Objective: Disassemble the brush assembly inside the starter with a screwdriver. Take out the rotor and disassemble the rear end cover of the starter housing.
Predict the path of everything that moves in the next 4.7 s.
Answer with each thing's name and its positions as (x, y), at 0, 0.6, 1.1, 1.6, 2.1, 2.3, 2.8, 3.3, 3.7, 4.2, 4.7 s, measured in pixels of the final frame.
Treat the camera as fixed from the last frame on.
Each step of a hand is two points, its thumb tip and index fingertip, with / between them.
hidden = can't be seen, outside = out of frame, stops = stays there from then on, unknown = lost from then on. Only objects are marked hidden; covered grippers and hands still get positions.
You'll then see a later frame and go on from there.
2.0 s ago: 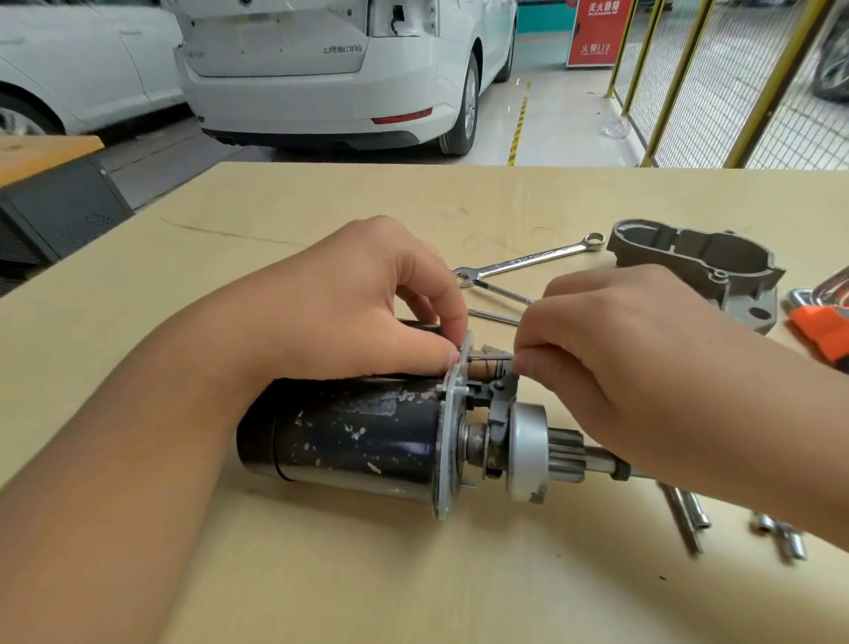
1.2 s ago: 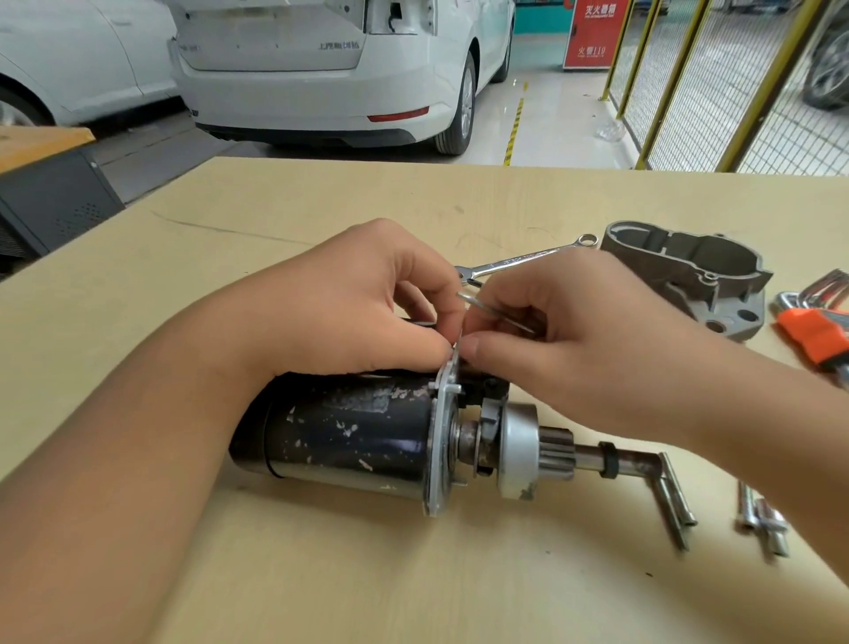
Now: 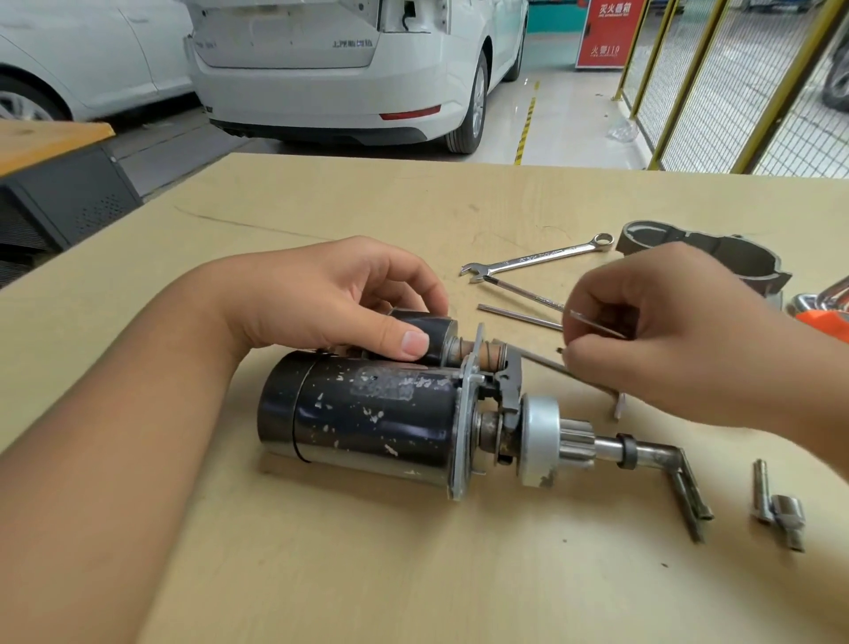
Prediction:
black solenoid switch: (418, 337) (399, 331) (381, 327) (364, 327) (375, 333) (340, 329) (346, 292) (311, 180) (396, 202) (298, 170) (316, 267)
coil spring: hidden hidden (424, 345) (415, 342) (429, 345) (402, 327) (402, 284) (372, 197) (465, 227) (480, 246) (414, 308)
small thin hex key: (597, 325) (580, 373) (563, 374) hidden hidden hidden (596, 394) (560, 277) (537, 203) (552, 232) (466, 278)
left hand: (424, 354)/(442, 322) (403, 351)/(426, 335) (381, 359)/(411, 324) (354, 347)/(390, 319) (400, 354)/(419, 343) (357, 348)/(387, 317) (367, 342)/(369, 299) (336, 184)/(315, 161) (398, 192)/(411, 201) (306, 133)/(297, 166) (333, 299)/(330, 234)
right hand: (568, 352)/(586, 365) (557, 394)/(584, 400) (514, 514)/(469, 313) (503, 521)/(465, 290) (491, 497)/(481, 375) (496, 498)/(480, 379) (497, 432)/(470, 305) (577, 222)/(552, 294) (451, 216)/(460, 210) (484, 249)/(522, 273) (428, 296)/(444, 298)

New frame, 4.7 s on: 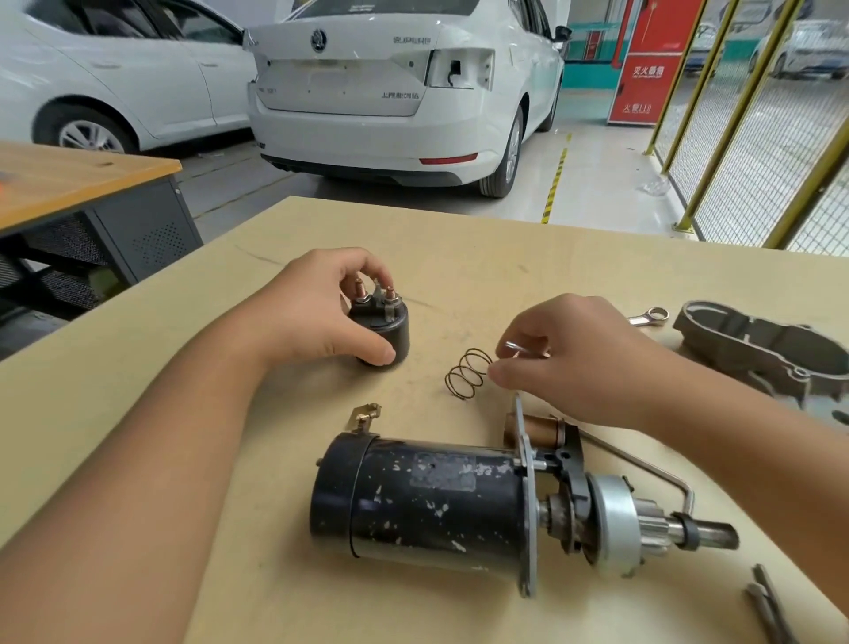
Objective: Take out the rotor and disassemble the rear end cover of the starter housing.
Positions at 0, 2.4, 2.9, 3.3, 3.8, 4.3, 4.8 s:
black starter motor body: (464, 507) hidden hidden hidden (552, 487) (539, 486) (543, 421)
black solenoid switch: (379, 328) (378, 346) stops
copper-colored plunger: (533, 432) (533, 432) (576, 430) (617, 429) (679, 427) (650, 419) hidden
dark plastic shift fork: (572, 473) (572, 473) (572, 472) (615, 479) (668, 488) (649, 474) (732, 486)

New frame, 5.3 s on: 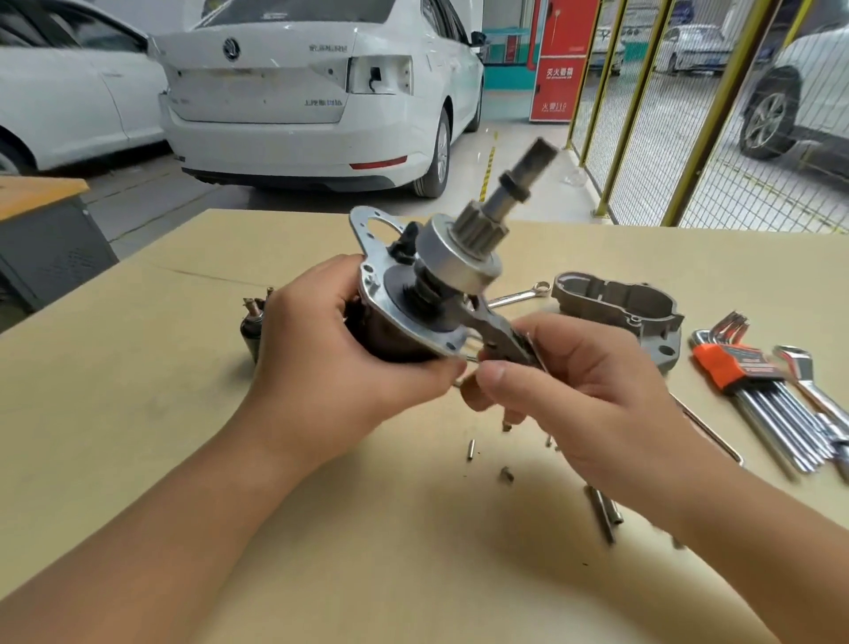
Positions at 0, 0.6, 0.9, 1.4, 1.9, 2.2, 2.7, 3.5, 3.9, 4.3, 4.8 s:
black starter motor body: (385, 325) (362, 395) (372, 388) (285, 416) (285, 416) (285, 416) (285, 416) (285, 416) (285, 416) (395, 386) (378, 332)
copper-colored plunger: hidden (511, 368) (504, 389) (479, 376) (496, 376) (491, 360) (478, 397) (495, 403) (507, 447) stops
dark plastic shift fork: (497, 335) (559, 308) (538, 325) (531, 318) (545, 351) (543, 346) (557, 348) (600, 409) (589, 415) stops
small thin hex key: (536, 353) (552, 345) (559, 341) (568, 349) (581, 350) (589, 350) (598, 348) (608, 345) (592, 308) (574, 344) (566, 354)
left hand: (468, 357)/(420, 311) (438, 401)/(375, 370) (442, 402)/(377, 377) (506, 384)/(485, 359) (523, 387)/(491, 353) (509, 357)/(483, 340) (476, 383)/(469, 340) (477, 396)/(459, 380) (482, 347)/(441, 339) (417, 426)/(368, 375) (400, 279)/(435, 299)
right hand: (486, 378)/(478, 383) (522, 341)/(537, 352) (501, 358)/(531, 372) (504, 369)/(503, 372) (550, 340)/(543, 372) (553, 341)/(528, 354) (561, 331)/(549, 354) (575, 364)/(570, 345) (590, 312)/(598, 339) (560, 338)/(548, 346) (535, 347)/(532, 361)

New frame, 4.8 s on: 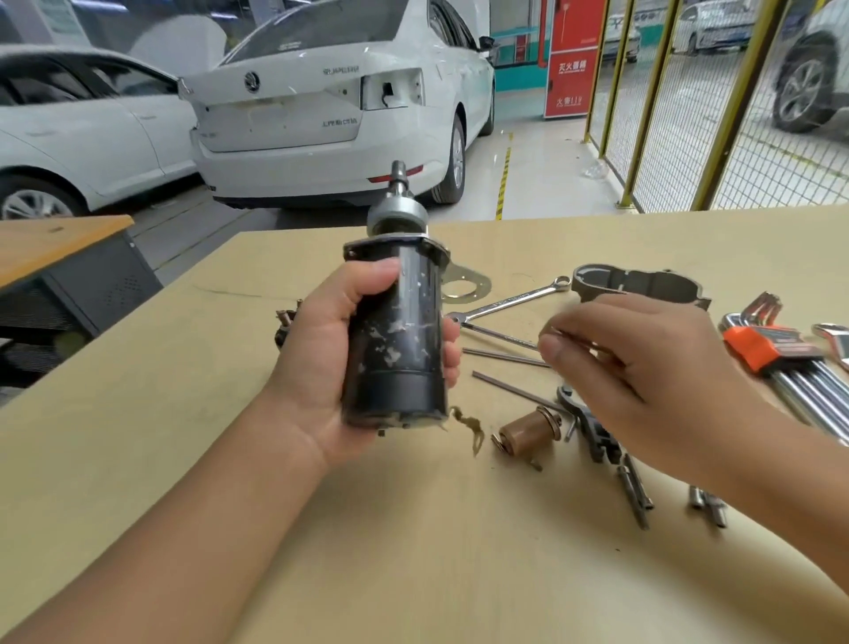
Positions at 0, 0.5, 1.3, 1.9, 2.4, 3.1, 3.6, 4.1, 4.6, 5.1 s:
black starter motor body: (395, 325) (385, 337) (436, 319) (497, 370) (481, 350) (439, 355) (423, 360) (399, 336) (391, 361) (414, 357)
small thin hex key: (584, 343) (566, 393) hidden hidden (702, 353) hidden hidden hidden hidden hidden
left hand: (417, 280)/(452, 298) (382, 261)/(464, 306) (476, 318)/(469, 295) (540, 419)/(519, 336) (520, 362)/(486, 303) (461, 340)/(441, 300) (450, 353)/(436, 300) (454, 332)/(430, 290) (438, 324)/(430, 343) (450, 332)/(423, 327)
right hand: (552, 337)/(551, 352) (503, 387)/(522, 342) (542, 343)/(546, 360) (521, 383)/(540, 295) (536, 390)/(576, 305) (570, 322)/(592, 363) (566, 347)/(589, 376) (573, 311)/(594, 350) (611, 365)/(612, 357) (694, 310)/(702, 313)

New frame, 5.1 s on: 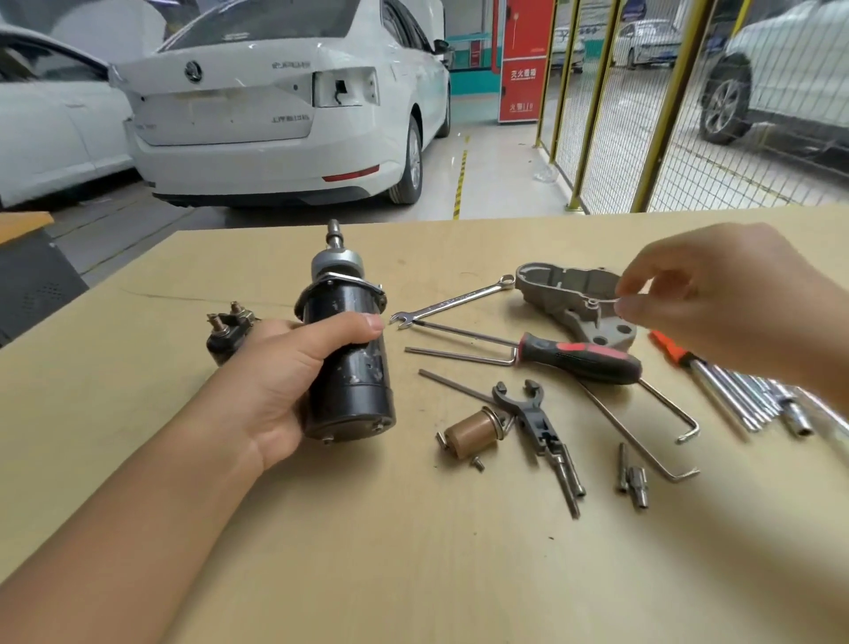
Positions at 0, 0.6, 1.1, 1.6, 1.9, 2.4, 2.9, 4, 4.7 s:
black starter motor body: (345, 359) (379, 384) (382, 391) (414, 383) (431, 366) (437, 404) (409, 369) (399, 373) (419, 407)
small thin hex key: hidden hidden (611, 343) (611, 344) (715, 286) hidden hidden hidden hidden
silver combination wrench: (454, 301) (454, 301) (454, 301) (454, 301) (454, 301) (454, 301) (464, 294) (465, 255) (544, 402)
left hand: (387, 332)/(365, 327) (395, 323)/(346, 298) (338, 426)/(359, 364) (410, 457)/(433, 422) (460, 428)/(455, 432) (458, 482)/(490, 387) (442, 408)/(438, 319) (426, 410)/(434, 339) (457, 399)/(472, 389)
right hand: (619, 305)/(625, 307) (587, 337)/(590, 342) (563, 348)/(570, 355) (560, 346)/(567, 352) (647, 287)/(654, 301) (699, 274)/(699, 280) (508, 286)/(490, 280) (458, 238)/(447, 200) (499, 410)/(539, 427)

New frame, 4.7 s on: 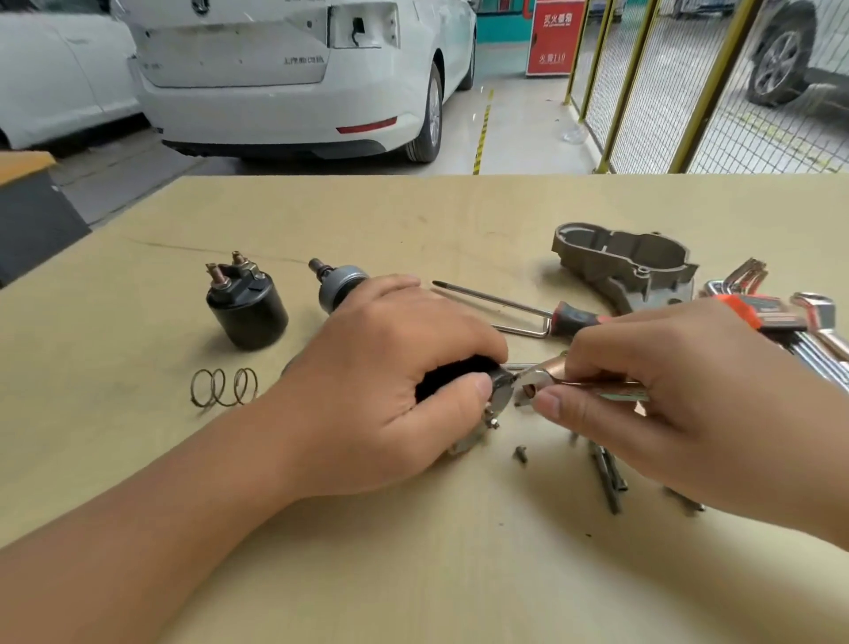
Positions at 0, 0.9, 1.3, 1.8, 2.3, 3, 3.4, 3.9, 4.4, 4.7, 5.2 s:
black starter motor body: (444, 382) (439, 400) (408, 353) (412, 361) (430, 379) (445, 400) (437, 379) (465, 411) (425, 412) (428, 414) (424, 393)
silver combination wrench: (617, 392) (656, 427) (626, 323) (610, 327) (801, 418) (796, 427) stops
short silver socket: (693, 486) (693, 486) (693, 486) (693, 486) (814, 506) (802, 492) stops
short silver bolt: (674, 462) (674, 462) (674, 462) (674, 462) (697, 446) stops
left hand: (492, 377)/(505, 364) (461, 463)/(510, 363) (453, 412)/(460, 309) (471, 421)/(457, 302) (474, 414)/(473, 353) (491, 399)/(491, 396) (494, 391)/(482, 360) (507, 455)/(536, 363) (459, 529)/(498, 368) (461, 515)/(498, 362) unknown
right hand: (545, 393)/(584, 413) (600, 325)/(610, 218) (645, 284)/(660, 230) (627, 285)/(636, 245) (700, 303)/(662, 316) (693, 298)/(689, 296) (504, 421)/(526, 460) (514, 436)/(539, 471) (493, 429)/(496, 459) (493, 419)/(507, 462) (544, 382)/(554, 391)

